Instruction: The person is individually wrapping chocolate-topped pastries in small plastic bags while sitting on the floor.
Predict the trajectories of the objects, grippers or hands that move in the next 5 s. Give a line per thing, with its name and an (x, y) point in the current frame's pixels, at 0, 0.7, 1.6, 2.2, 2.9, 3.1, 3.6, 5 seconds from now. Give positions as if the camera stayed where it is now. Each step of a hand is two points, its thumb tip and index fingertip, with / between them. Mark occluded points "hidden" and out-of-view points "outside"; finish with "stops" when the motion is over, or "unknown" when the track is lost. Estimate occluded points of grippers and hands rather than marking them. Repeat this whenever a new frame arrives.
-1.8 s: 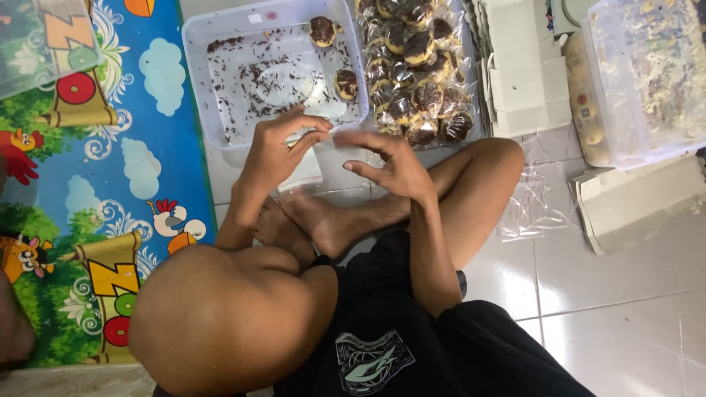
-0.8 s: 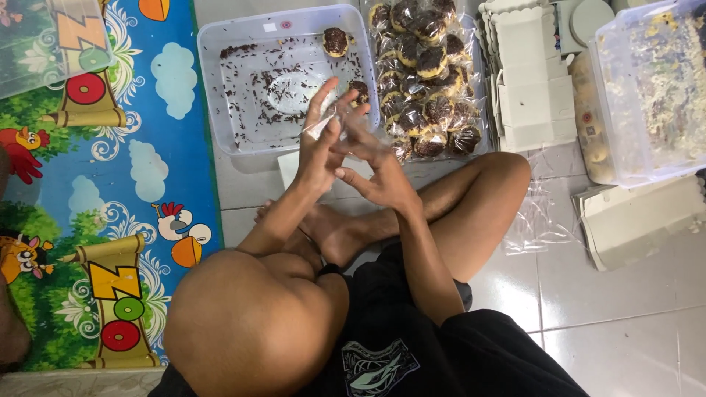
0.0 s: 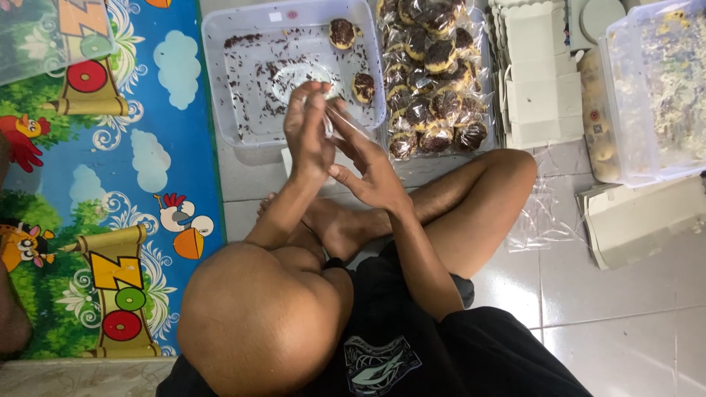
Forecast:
chocolate-topped pastry: (363, 87) (363, 87) (363, 86) (354, 89) (345, 92) (345, 92) (344, 92) (345, 66)
small clear plastic bag: (334, 119) (320, 126) (260, 99) (259, 100) (272, 95) (271, 93) (275, 94) (299, 24)
left hand: (314, 97)/(313, 84) (315, 103)/(312, 93) (224, 80)/(238, 78) (225, 80)/(241, 82) (241, 75)/(254, 78) (241, 73)/(255, 76) (241, 73)/(256, 74) (260, 1)/outside
right hand: (327, 163)/(331, 107) (321, 168)/(327, 114) (362, 108)/(358, 72) (375, 103)/(356, 71) (362, 105)/(348, 61) (356, 93)/(343, 66) (354, 101)/(351, 81) (346, 92)/(367, 57)

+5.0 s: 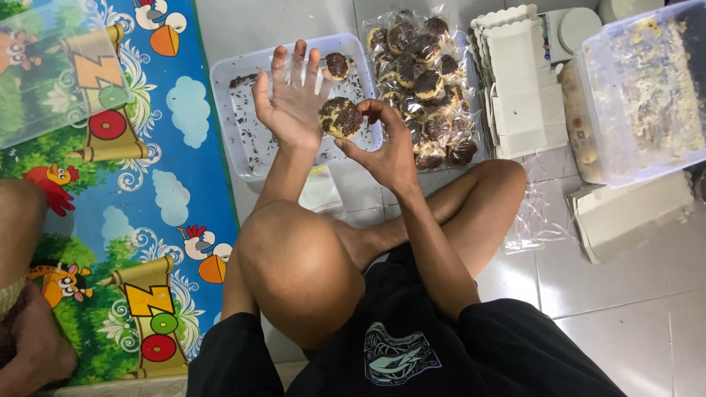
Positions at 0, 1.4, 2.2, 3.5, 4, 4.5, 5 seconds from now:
chocolate-topped pastry: (340, 117) (335, 114) (357, 126) (298, 137) (299, 136) (303, 138) (306, 137)
small clear plastic bag: (298, 86) (335, 107) (365, 131) (307, 133) (308, 132) (311, 134) (314, 133)
left hand: (264, 73)/(284, 54) (314, 98)/(319, 62) (334, 111)/(367, 115) (279, 130)/(302, 113) (279, 129)/(301, 114) (284, 130)/(306, 115) (286, 132)/(309, 112)
right hand: (342, 141)/(358, 110) (338, 134)/(353, 107) (362, 144)/(376, 113) (380, 166)/(369, 148) (382, 177)/(377, 147) (384, 176)/(376, 138) (382, 187)/(383, 153)

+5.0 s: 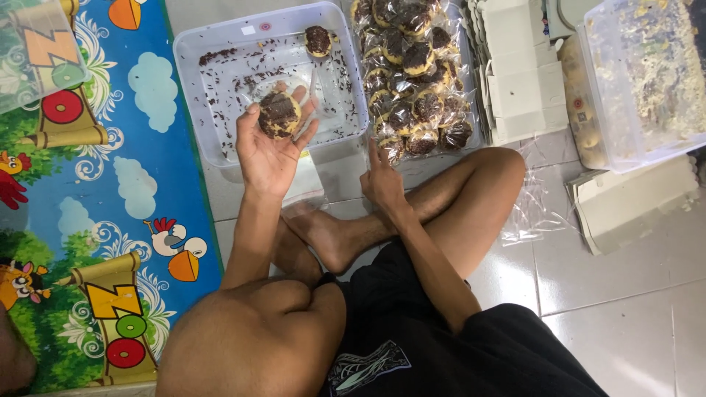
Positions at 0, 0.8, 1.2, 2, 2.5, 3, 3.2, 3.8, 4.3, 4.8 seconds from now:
chocolate-topped pastry: (279, 115) (312, 117) (342, 127) (356, 130) (356, 128) (344, 132) (344, 135) (339, 138) stops
small clear plastic bag: (288, 110) (321, 114) (345, 118) (358, 120) (360, 119) (352, 125) (346, 130) (343, 134) stops
left hand: (254, 108)/(283, 87) (301, 121)/(301, 85) (314, 111)/(318, 89) (344, 117)/(343, 98) (339, 111)/(335, 100) (340, 119)/(343, 113) (343, 119)/(349, 115) (344, 123)/(344, 122) (342, 126)/(337, 112) (341, 127)/(338, 127)
right hand: (370, 176)/(371, 138) (351, 118)/(349, 118) (372, 108)/(371, 112) (388, 107)/(382, 108) (395, 110)/(391, 114) (378, 126)/(382, 103) (356, 129)/(349, 126) (350, 129)/(350, 125) (351, 133)/(348, 129) (363, 132)/(362, 130)

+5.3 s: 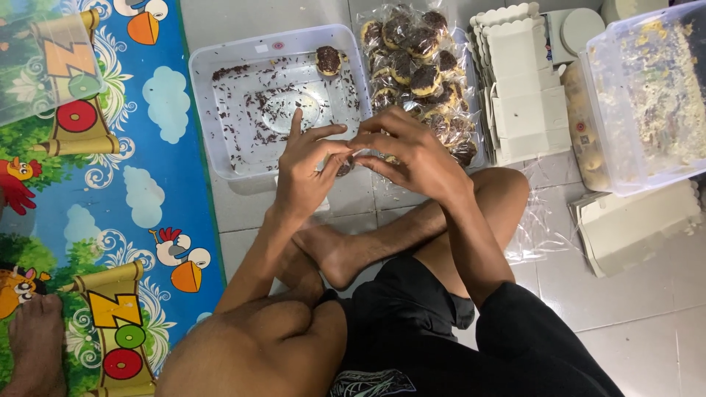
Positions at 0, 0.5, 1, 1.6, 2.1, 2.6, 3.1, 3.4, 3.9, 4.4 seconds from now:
chocolate-topped pastry: (343, 165) (346, 169) (340, 154) (325, 160) (326, 164) (326, 163) (344, 169) (342, 169) (334, 163) (341, 161)
small clear plastic bag: (346, 161) (349, 164) (344, 152) (325, 155) (327, 158) (326, 158) (345, 157) (340, 160) (334, 157) (342, 161)
thin clear peel-off strip: hidden hidden (401, 137) (568, 211) hidden hidden hidden hidden hidden hidden
left hand: (351, 149)/(349, 148) (358, 160)/(351, 159) (330, 150)/(327, 148) (316, 150)/(317, 148) (316, 152)/(314, 152) (316, 152)/(312, 149) (319, 150)/(317, 147) (312, 151)/(311, 150) (305, 148)/(306, 145) (331, 171)/(323, 147)
right hand: (359, 158)/(356, 150) (360, 164)/(358, 158) (447, 129)/(432, 136) (577, 213)/(576, 214) (554, 226)/(549, 197) (551, 224)/(565, 196) (379, 152)/(374, 134) (353, 145)/(354, 140) (361, 144)/(362, 142) (368, 152)/(368, 152)

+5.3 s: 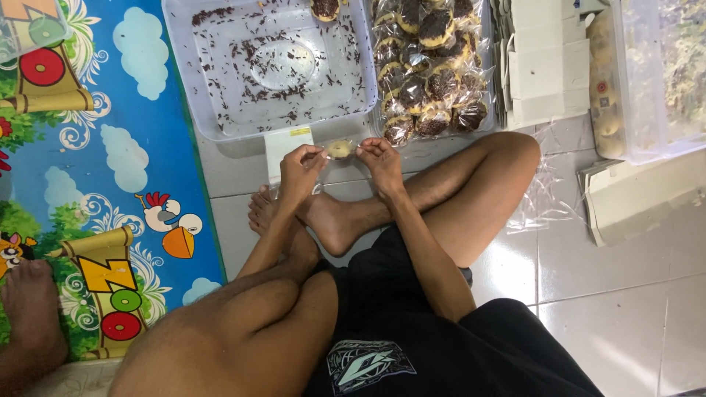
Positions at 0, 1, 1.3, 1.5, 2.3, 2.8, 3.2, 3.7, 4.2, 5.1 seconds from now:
chocolate-topped pastry: (340, 149) (340, 161) (341, 163) (340, 164) (340, 167) (340, 167) (342, 169) (345, 165) (338, 153) (346, 153)
small clear plastic bag: (340, 149) (341, 162) (341, 164) (340, 165) (341, 168) (340, 168) (342, 170) (345, 166) (338, 155) (346, 153)
left hand: (324, 154)/(324, 153) (326, 165)/(324, 166) (325, 166)/(323, 167) (326, 167)/(319, 164) (323, 172)/(322, 173) (327, 168)/(323, 172) (328, 175)/(326, 168) (337, 189)/(332, 169) (322, 157)/(325, 150) (332, 143)/(329, 140)
right hand: (356, 150)/(363, 143) (356, 159)/(360, 157) (358, 161)/(361, 157) (358, 162)/(360, 157) (359, 163)/(363, 157) (358, 165)/(361, 159) (368, 168)/(367, 159) (362, 174)/(361, 164) (359, 161)/(354, 149) (368, 148)/(363, 133)

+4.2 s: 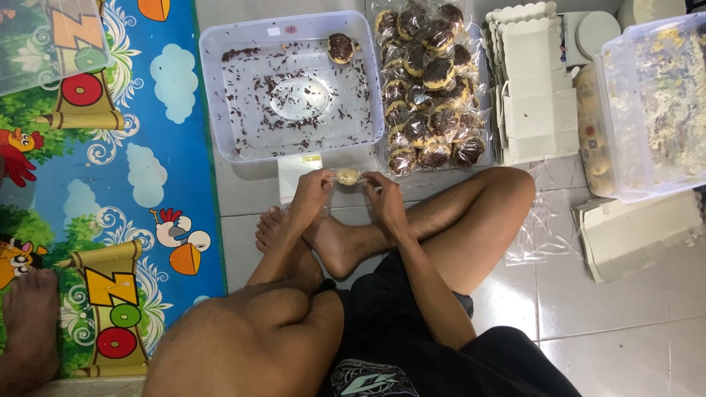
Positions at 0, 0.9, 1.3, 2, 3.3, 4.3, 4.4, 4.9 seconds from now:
chocolate-topped pastry: (347, 176) (356, 175) (369, 178) (395, 163) (441, 96) (418, 101) stops
small clear plastic bag: (347, 178) (356, 175) (369, 178) (391, 163) (441, 96) (418, 101) stops
pack of plastic bags: (297, 176) (297, 176) (297, 176) (297, 176) (297, 176) (299, 183) (281, 192) (306, 181)
left hand: (330, 182)/(334, 175) (342, 167)/(339, 165) (354, 169)/(355, 169) (349, 163)/(349, 161) (318, 194)/(316, 179) (289, 188)/(291, 186) (289, 181)/(295, 179) (302, 181)/(309, 172)
right hand: (366, 186)/(361, 175) (375, 174)/(371, 161) (362, 203)/(373, 158) (381, 178)/(401, 151) (401, 113)/(438, 85) (308, 176)/(297, 174) (296, 195)/(289, 192) (318, 192)/(307, 179)

